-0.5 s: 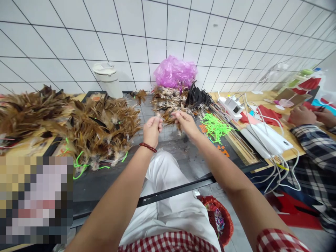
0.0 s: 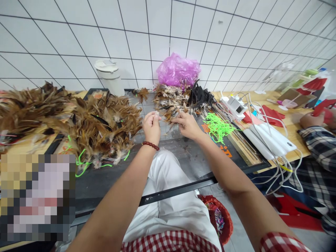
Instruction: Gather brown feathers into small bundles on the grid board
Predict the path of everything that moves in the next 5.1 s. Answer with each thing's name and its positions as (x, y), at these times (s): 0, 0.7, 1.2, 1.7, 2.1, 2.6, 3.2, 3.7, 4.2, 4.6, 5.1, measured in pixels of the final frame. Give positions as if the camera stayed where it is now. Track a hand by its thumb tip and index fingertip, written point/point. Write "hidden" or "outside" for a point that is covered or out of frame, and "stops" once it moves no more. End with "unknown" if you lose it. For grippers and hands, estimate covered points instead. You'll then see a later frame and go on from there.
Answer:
small bundle of brown feathers: (156, 118) (171, 125) (168, 126) (170, 125) (172, 130) (169, 127) (162, 126) (167, 126) (171, 131) stops
left hand: (156, 116)/(160, 120) (170, 124)/(173, 128) (169, 119)/(170, 124) (174, 121)/(173, 127) (178, 123)/(177, 128) (173, 120)/(173, 123) (163, 116)/(163, 120) (168, 117)/(169, 121) (174, 121)/(174, 124) (173, 121)/(174, 125) (176, 123)/(175, 128)
right hand: (180, 126)/(171, 124) (175, 121)/(172, 119) (173, 119)/(175, 123) (173, 120)/(174, 123) (174, 121)/(174, 123) (180, 118)/(180, 119) (179, 122)/(182, 124) (172, 126)/(174, 128) (178, 118)/(180, 120) (176, 122)/(175, 122) (175, 120)/(173, 115)

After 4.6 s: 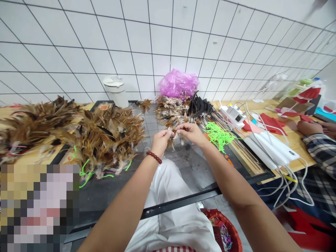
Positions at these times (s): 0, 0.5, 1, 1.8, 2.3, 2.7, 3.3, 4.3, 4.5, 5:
small bundle of brown feathers: (171, 139) (172, 139) (169, 137) (162, 135) (166, 136) (167, 137) (171, 143) (171, 143) (170, 143) (170, 140)
left hand: (173, 130)/(174, 134) (176, 132)/(175, 138) (172, 128)/(172, 133) (161, 124)/(163, 131) (167, 126)/(168, 131) (169, 128)/(168, 131) (175, 133)/(174, 134) (174, 131)/(173, 135) stops
right hand: (176, 132)/(175, 132) (175, 130)/(174, 125) (179, 132)/(178, 129) (192, 134)/(191, 129) (184, 128)/(184, 130) (172, 133)/(174, 134) (171, 137)/(168, 137) (170, 137)/(169, 132) (171, 137)/(169, 134) (176, 131)/(179, 133)

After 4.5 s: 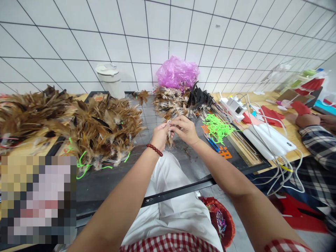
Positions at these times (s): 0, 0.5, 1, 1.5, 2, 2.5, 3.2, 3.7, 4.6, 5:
small bundle of brown feathers: (170, 134) (169, 132) (172, 132) (175, 134) (171, 131) (166, 133) (173, 132) (163, 125) (172, 129) (182, 136)
left hand: (173, 124)/(173, 127) (173, 122)/(173, 126) (177, 124)/(176, 130) (181, 127)/(180, 128) (176, 123)/(176, 128) (170, 119)/(169, 124) (178, 122)/(177, 126) (167, 116)/(166, 123) unknown
right hand: (170, 128)/(168, 126) (175, 122)/(178, 125) (176, 120)/(177, 122) (176, 123)/(177, 125) (176, 122)/(177, 124) (182, 136)/(182, 136) (175, 122)/(176, 124) (176, 120)/(173, 118) (176, 132)/(172, 129) (192, 136)/(188, 134)

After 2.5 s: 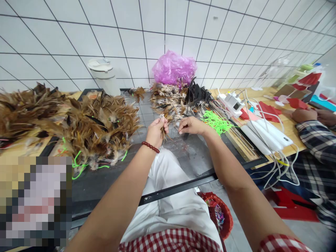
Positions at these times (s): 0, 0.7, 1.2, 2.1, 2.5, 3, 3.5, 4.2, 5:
small bundle of brown feathers: (163, 131) (170, 129) (160, 122) (169, 127) (179, 134) (178, 144) (181, 140) (253, 222) (183, 141)
left hand: (167, 117)/(167, 122) (175, 120)/(174, 123) (163, 114)/(163, 120) unknown
right hand: (180, 133)/(180, 133) (172, 119)/(173, 121) (173, 117)/(171, 115) (174, 129)/(170, 127) (190, 133)/(185, 132) (192, 148)/(193, 149) (197, 133)/(192, 133) (243, 187)/(247, 196) (191, 136)/(189, 136)

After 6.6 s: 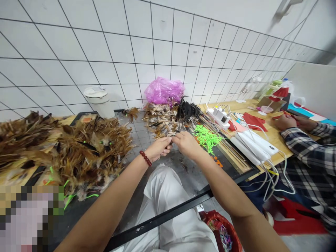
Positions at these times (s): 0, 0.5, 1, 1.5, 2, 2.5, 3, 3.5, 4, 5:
small bundle of brown feathers: (170, 142) (168, 140) (169, 140) (168, 140) (167, 144) (170, 141) (163, 139) (161, 139) (162, 143) (166, 141)
left hand: (175, 137)/(171, 144) (171, 136)/(170, 142) (172, 136)/(169, 141) (170, 137)/(169, 142) (173, 132)/(175, 137) (173, 133)/(173, 144) (166, 132)/(164, 139) (162, 132)/(162, 140) (161, 131)/(162, 138) (171, 137)/(169, 143)
right hand: (174, 143)/(174, 142) (173, 139)/(169, 134) (172, 139)/(170, 133) (172, 135)/(172, 136) (171, 139)/(171, 141) (172, 139)/(171, 142) (179, 131)/(178, 129) (170, 118)/(172, 120) (165, 139)/(165, 137) (167, 136)/(166, 138)

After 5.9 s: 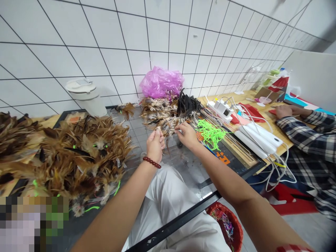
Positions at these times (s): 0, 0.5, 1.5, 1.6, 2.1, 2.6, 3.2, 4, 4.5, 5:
small bundle of brown feathers: (161, 137) (160, 136) (164, 139) (164, 139) (167, 141) (168, 137) (170, 145) (153, 135) (155, 134) (157, 134)
single brown feather: hidden hidden hidden hidden hidden hidden hidden (174, 146) (174, 148) (168, 133)
left hand: (160, 127)/(161, 136) (160, 128)/(162, 136) (166, 130)/(166, 138) (166, 130)/(166, 138) (168, 130)/(167, 137) (171, 132)/(170, 139) (175, 134)/(175, 138) (153, 126)/(155, 134) (154, 126)/(156, 135) (158, 127)/(160, 135)
right hand: (177, 131)/(174, 130) (174, 131)/(173, 131) (175, 129)/(175, 130) (174, 130)/(174, 130) (174, 137)/(175, 139) (173, 130)/(173, 129) (171, 133)/(174, 136) (171, 149)/(171, 149) (176, 143)/(171, 145) (169, 134)/(171, 137)

